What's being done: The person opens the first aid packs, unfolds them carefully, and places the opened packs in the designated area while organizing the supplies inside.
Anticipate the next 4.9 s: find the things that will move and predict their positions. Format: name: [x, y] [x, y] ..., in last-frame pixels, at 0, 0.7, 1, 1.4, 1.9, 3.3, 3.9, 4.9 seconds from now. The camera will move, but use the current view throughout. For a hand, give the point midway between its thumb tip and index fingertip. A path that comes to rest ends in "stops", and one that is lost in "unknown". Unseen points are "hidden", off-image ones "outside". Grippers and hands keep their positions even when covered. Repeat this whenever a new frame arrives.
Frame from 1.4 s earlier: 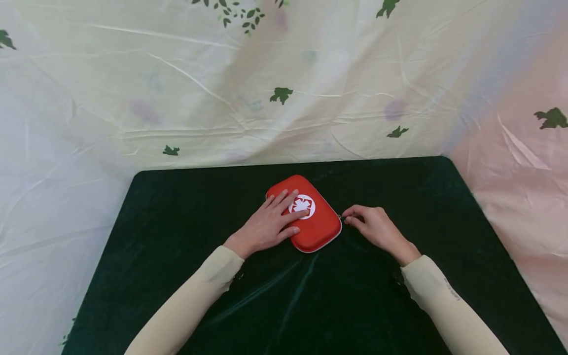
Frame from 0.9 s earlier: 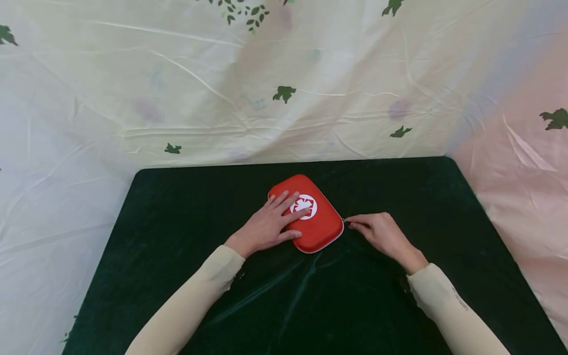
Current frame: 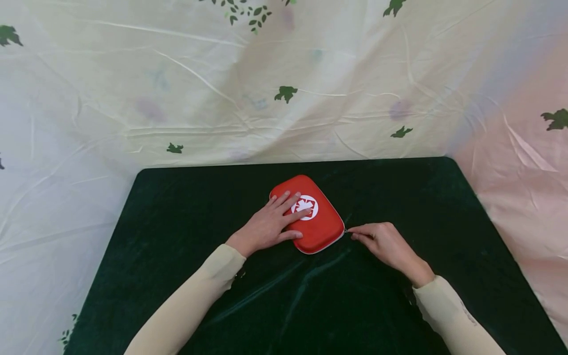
right hand: [353, 235] [346, 248] [341, 247] [342, 240] [347, 227] [344, 213] [344, 217] [345, 237]

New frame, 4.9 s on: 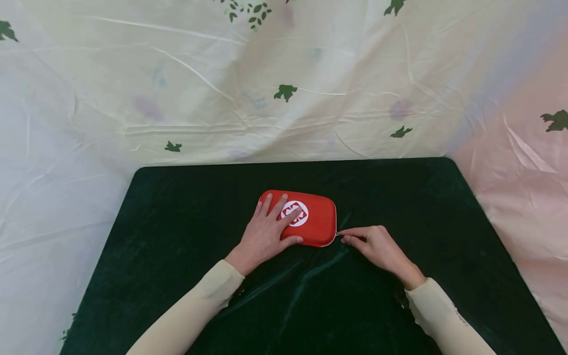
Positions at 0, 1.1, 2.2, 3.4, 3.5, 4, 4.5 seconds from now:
right hand: [344, 237] [340, 247] [328, 253] [338, 212] [335, 208] [324, 200] unknown

